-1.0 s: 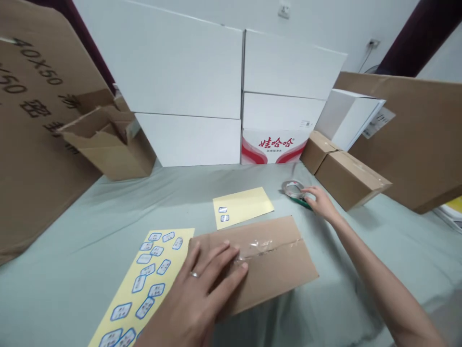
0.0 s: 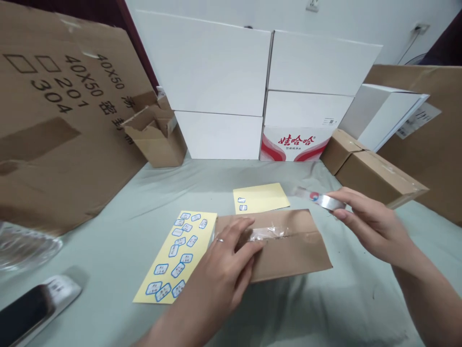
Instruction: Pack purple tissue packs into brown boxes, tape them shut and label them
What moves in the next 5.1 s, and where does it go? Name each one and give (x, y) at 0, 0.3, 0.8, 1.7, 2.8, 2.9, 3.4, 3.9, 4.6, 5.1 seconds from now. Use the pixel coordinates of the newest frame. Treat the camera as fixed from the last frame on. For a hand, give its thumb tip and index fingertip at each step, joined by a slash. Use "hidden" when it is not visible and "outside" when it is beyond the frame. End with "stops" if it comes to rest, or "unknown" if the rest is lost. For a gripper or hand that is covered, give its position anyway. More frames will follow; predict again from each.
closed brown cardboard box: (274, 245) (272, 243) (275, 248) (262, 266) (262, 266) (262, 266) (262, 266) (262, 266) (269, 252) (269, 252)
roll of clear tape: (321, 199) (313, 198) (283, 223) (283, 245) (285, 256) (285, 255) (289, 254) (305, 239) (308, 238) (299, 242)
left hand: (248, 253)/(262, 247) (240, 257)/(254, 249) (260, 241)/(263, 212) (250, 248)/(262, 254) (252, 240)/(262, 242) (254, 240)/(261, 244) (247, 229)/(246, 237) (244, 231)/(242, 236) (245, 232)/(245, 242) (239, 231)/(237, 243)
right hand: (335, 209)/(321, 198) (326, 208)/(312, 196) (299, 226)/(291, 212) (312, 240)/(299, 243) (303, 225)/(286, 221) (302, 225)/(284, 221) (314, 236)/(290, 228) (338, 246)/(321, 250) (332, 241)/(317, 236) (321, 247)/(301, 238)

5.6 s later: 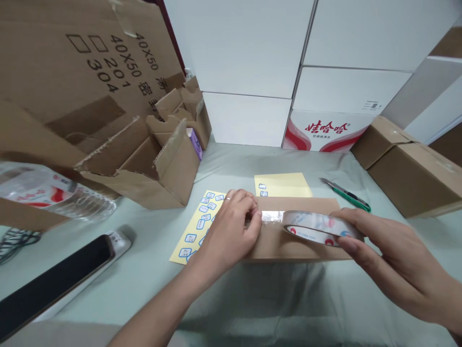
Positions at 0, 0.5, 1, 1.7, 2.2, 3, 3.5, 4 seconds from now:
closed brown cardboard box: (287, 235) (278, 234) (274, 240) (309, 245) stops
roll of clear tape: (322, 228) (312, 228) (301, 227) (302, 216) (305, 215) (326, 219) (323, 221) (306, 207)
green utility knife: (348, 196) (348, 196) (348, 196) (346, 195) (344, 194) (318, 173) (291, 180) (296, 203)
left hand: (256, 209)/(256, 222) (252, 209)/(253, 219) (250, 226)/(261, 221) (274, 227)/(273, 196) (283, 216)/(287, 202) (294, 220)/(303, 208) (285, 216)/(296, 211) (271, 210)/(279, 213)
right hand: (338, 238)/(328, 239) (319, 244)/(315, 246) (299, 229)/(317, 249) (298, 212)/(305, 220) (346, 205)/(351, 198) (331, 175)/(319, 165) (297, 177)/(283, 181) (288, 178)/(289, 183)

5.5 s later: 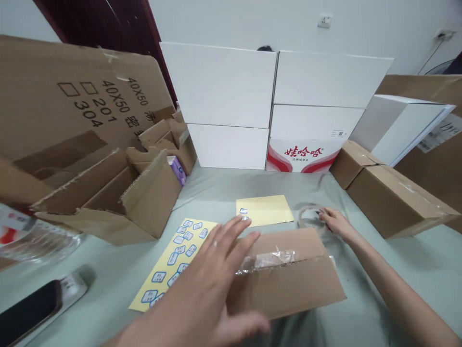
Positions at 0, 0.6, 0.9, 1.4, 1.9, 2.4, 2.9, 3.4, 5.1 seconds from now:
closed brown cardboard box: (283, 272) (283, 272) (283, 272) (276, 287) (254, 275) (252, 278) (257, 279) (259, 282) (287, 294)
roll of clear tape: (312, 218) (313, 229) stops
left hand: (266, 314)/(264, 231) (220, 344)/(229, 234) (203, 272)/(217, 232) (219, 319)/(225, 241) (190, 294)/(198, 243) (199, 243)/(209, 240) (204, 246)/(216, 236) (205, 248)/(218, 236) (205, 239)/(206, 229)
right hand: (313, 207)/(315, 211) (287, 212)/(285, 212) (333, 237)/(325, 230) (335, 276)/(326, 249) (299, 333)/(305, 293) outside/(306, 329) (310, 337)/(310, 334) (313, 337)/(314, 344) (278, 251)/(287, 253)

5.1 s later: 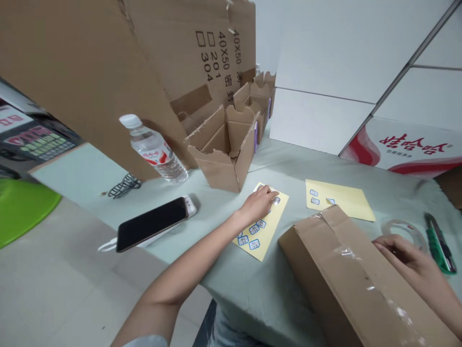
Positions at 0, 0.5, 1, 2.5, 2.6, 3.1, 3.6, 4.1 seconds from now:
closed brown cardboard box: (354, 284) (354, 284) (354, 284) (347, 259) (349, 261) (357, 270) (357, 269) (368, 283)
small blue-edged label sticker: (269, 195) (276, 202) hidden outside outside outside (375, 342) hidden

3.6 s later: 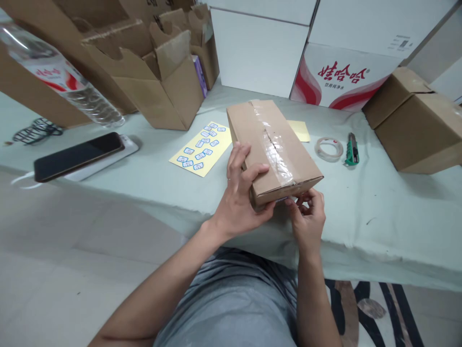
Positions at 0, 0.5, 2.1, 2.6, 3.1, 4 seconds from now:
closed brown cardboard box: (273, 154) (274, 153) outside outside (445, 97) (445, 97)
left hand: (274, 200)/(270, 170) (276, 208)/(260, 162) unknown
right hand: (287, 198)/(298, 190) (288, 203)/(308, 187) outside (430, 172)/outside unknown

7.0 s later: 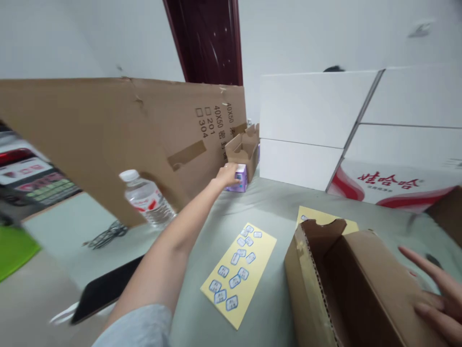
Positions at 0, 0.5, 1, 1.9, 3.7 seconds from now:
brown box with notched flaps: hidden (385, 334) (385, 334) outside (336, 308)
purple tissue pack: (237, 177) (248, 159) outside outside (336, 316)
left hand: (243, 175)/(241, 169) (250, 162)/(235, 148) unknown

